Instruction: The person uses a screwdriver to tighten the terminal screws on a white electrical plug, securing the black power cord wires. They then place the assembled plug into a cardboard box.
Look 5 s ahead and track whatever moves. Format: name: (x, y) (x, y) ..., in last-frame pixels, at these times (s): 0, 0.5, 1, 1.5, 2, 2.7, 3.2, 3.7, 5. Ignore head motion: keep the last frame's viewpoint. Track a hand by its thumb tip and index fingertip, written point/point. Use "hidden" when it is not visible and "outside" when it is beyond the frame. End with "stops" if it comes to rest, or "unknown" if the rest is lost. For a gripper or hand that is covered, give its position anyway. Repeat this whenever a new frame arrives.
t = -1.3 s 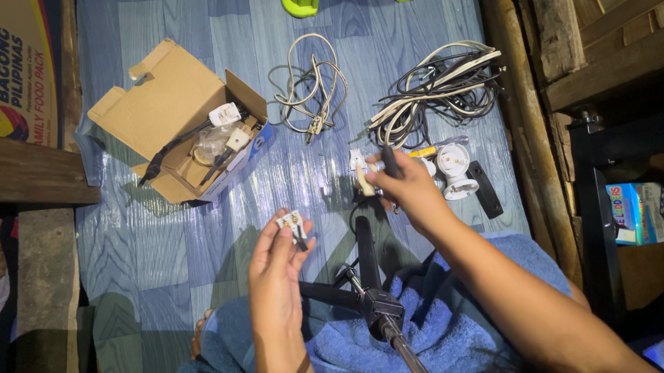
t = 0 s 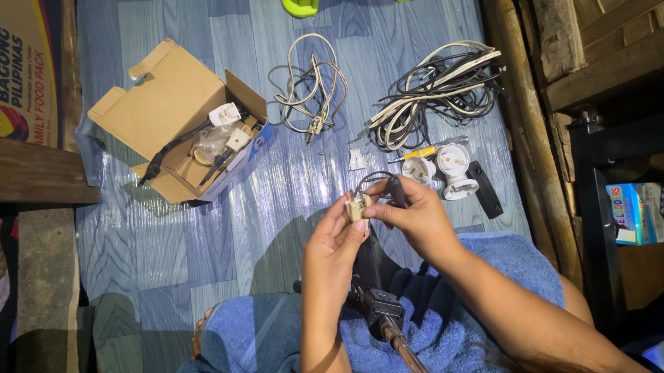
white plug body with black wire stub: (354, 211) (338, 219) (307, 215) (288, 230) (289, 233) (308, 212) (309, 176) (296, 203) (353, 215)
black-handled screwdriver: (396, 191) (373, 203) (368, 142) (338, 153) (314, 162) (385, 217) (345, 167) (349, 153) (424, 185)
cream plug cover: (360, 206) (347, 216) (353, 148) (315, 128) stops
white plug cover: (357, 160) (357, 160) (357, 160) (357, 160) (357, 160) (357, 160) (357, 160) hidden (377, 200)
white cord with plug: (310, 88) (310, 88) (310, 88) (297, 74) (303, 73) stops
left hand: (361, 221)/(349, 194) (350, 233)/(338, 206) (319, 222)/(307, 208) (294, 234)/(288, 223) (272, 234)/(282, 221) (322, 210)/(314, 198) (318, 165)/(316, 168) (309, 194)/(305, 191) (373, 215)/(367, 188)
right hand: (370, 212)/(368, 195) (353, 223)/(350, 207) (346, 154)/(352, 143) (319, 155)/(322, 142) (325, 167)/(324, 156) (372, 231)/(375, 228) (342, 174)/(345, 163) (350, 164)/(360, 146) (394, 204)/(389, 183)

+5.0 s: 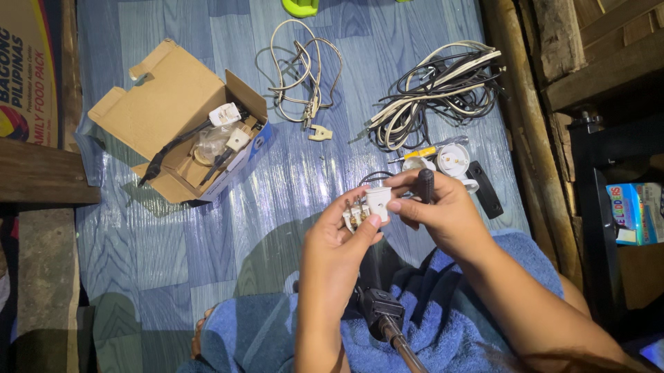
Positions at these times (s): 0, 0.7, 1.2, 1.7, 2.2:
white plug body with black wire stub: (355, 217) (359, 211) (359, 215) (362, 215) (370, 220)
black-handled screwdriver: (425, 186) (416, 191) (410, 197) (410, 204) (401, 197)
white plug cover: (379, 202) (376, 219) (366, 220) (366, 221) (371, 224)
left hand: (374, 217)/(368, 189) (367, 232)/(355, 180) (372, 238)/(360, 182) (379, 230)/(367, 184) (376, 229)/(360, 176)
right hand: (395, 206)/(390, 184) (390, 217)/(388, 205) (386, 221)/(385, 206) (384, 224)/(382, 211) (381, 228)/(375, 206)

